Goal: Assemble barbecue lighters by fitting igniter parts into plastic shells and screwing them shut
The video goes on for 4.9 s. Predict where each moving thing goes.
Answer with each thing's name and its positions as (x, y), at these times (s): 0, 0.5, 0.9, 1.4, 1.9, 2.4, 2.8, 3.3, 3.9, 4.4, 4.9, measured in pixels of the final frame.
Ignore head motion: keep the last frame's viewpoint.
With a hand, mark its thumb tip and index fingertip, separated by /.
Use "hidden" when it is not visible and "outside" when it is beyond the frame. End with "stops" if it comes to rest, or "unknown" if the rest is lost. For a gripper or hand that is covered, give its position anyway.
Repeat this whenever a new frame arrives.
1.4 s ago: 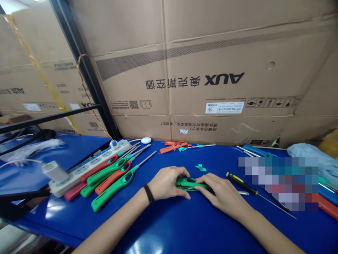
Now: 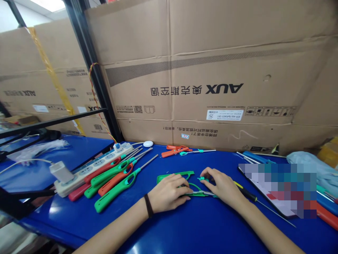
small teal trigger piece: (202, 179) (202, 178) (195, 187) (195, 188) (195, 195) (194, 196) (193, 192) stops
left hand: (190, 199)/(193, 193) (188, 196)/(192, 197) (188, 197)/(189, 196) (185, 197)/(185, 194) (189, 200)/(192, 200) (190, 201)/(191, 200) (190, 200)/(188, 198) (190, 201)/(191, 199) stops
right hand: (203, 180)/(203, 179) (203, 180)/(203, 179) (197, 187)/(197, 187) (195, 185)/(195, 184) (195, 191)/(193, 191) (197, 199)/(191, 196) (197, 196)/(192, 190) (199, 197)/(194, 193) (203, 196)/(195, 198) stops

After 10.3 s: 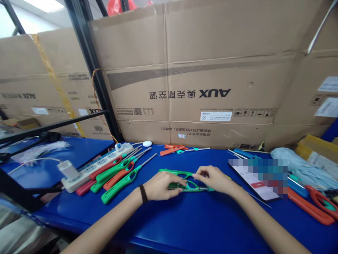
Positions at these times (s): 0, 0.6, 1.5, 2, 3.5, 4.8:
left hand: (180, 190)/(188, 186) (179, 200)/(187, 189) (181, 193)/(190, 191) stops
right hand: (194, 177)/(196, 181) (197, 193)/(187, 188) (198, 191)/(198, 192) (197, 189)/(196, 190) (207, 189)/(200, 190) (208, 189)/(203, 192)

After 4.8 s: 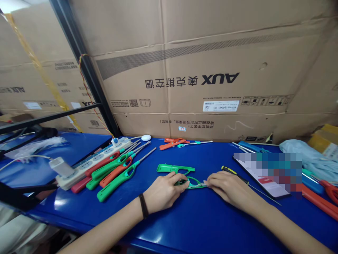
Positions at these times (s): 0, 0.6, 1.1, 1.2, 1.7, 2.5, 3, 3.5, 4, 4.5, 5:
green plastic shell half: (175, 169) (175, 169) (176, 170) (176, 168) (177, 167) (181, 183) (179, 185) (178, 185) (179, 186) (180, 186) (182, 187)
green lighter body with igniter and metal nozzle: (189, 184) (189, 185) (183, 186) (183, 186) (182, 187) (183, 188) (181, 190) (179, 189) (180, 190) (182, 190) (184, 190)
left hand: (182, 189)/(191, 186) (182, 190)/(191, 186) (173, 174)/(176, 168) (170, 172)/(169, 164) (168, 171)/(166, 171) (182, 191)/(177, 182) (176, 197)/(177, 183) (171, 198)/(173, 182) (166, 197)/(173, 185) (168, 198)/(174, 187) (170, 196)/(175, 190)
right hand: (211, 185)/(206, 188) (209, 190)/(206, 194) (209, 177)/(200, 176) (207, 174)/(197, 173) (204, 174)/(196, 175) (196, 188)/(192, 184) (196, 187)/(192, 186) (196, 188)/(191, 185) (196, 187)/(191, 184) (197, 187)/(193, 185) (198, 188)/(194, 188)

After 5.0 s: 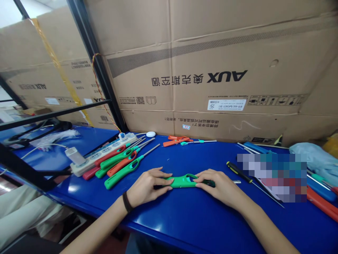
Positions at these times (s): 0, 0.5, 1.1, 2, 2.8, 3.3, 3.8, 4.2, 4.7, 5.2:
green plastic shell half: (183, 182) (190, 173) (192, 173) (201, 176) (200, 172) (197, 173) (197, 172) (197, 167) (196, 170) (197, 171)
green lighter body with igniter and metal nozzle: (184, 185) (191, 177) (193, 177) (201, 178) (200, 174) (197, 175) (198, 174) (197, 170) (196, 173) (197, 175)
small teal trigger piece: (189, 179) (194, 173) (194, 173) hidden hidden hidden hidden hidden hidden hidden
left hand: (170, 190)/(176, 184) (183, 179)/(192, 174) (185, 179)/(192, 176) (198, 180)/(199, 173) (194, 176)/(198, 169) (196, 177)/(201, 171) (198, 178)/(202, 172) (191, 171)/(192, 166) (193, 175)/(193, 172) (194, 176)/(198, 173)
right hand: (198, 184)/(194, 184) (202, 179)/(199, 177) (204, 179)/(201, 180) (205, 180)/(200, 174) (212, 177)/(208, 175) (205, 179)/(202, 173) (205, 175)/(201, 175) (210, 172)/(208, 172) (203, 176)/(200, 172) (204, 177)/(201, 173)

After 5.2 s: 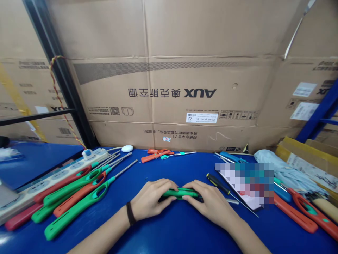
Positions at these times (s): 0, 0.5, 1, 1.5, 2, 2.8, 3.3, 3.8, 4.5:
green plastic shell half: (177, 192) (177, 198) (172, 196) (178, 190) (184, 179) stops
left hand: (174, 199)/(178, 194) (175, 204)/(176, 207) (173, 204)/(179, 189) (174, 204)/(181, 180) (176, 202)/(180, 203) stops
right hand: (186, 197)/(182, 192) (187, 199)/(187, 201) (186, 201)/(186, 202) (190, 192)/(189, 191) (193, 185)/(192, 181) (192, 199)/(191, 202) (195, 201)/(196, 198) (204, 202)/(202, 200) (197, 195)/(198, 198)

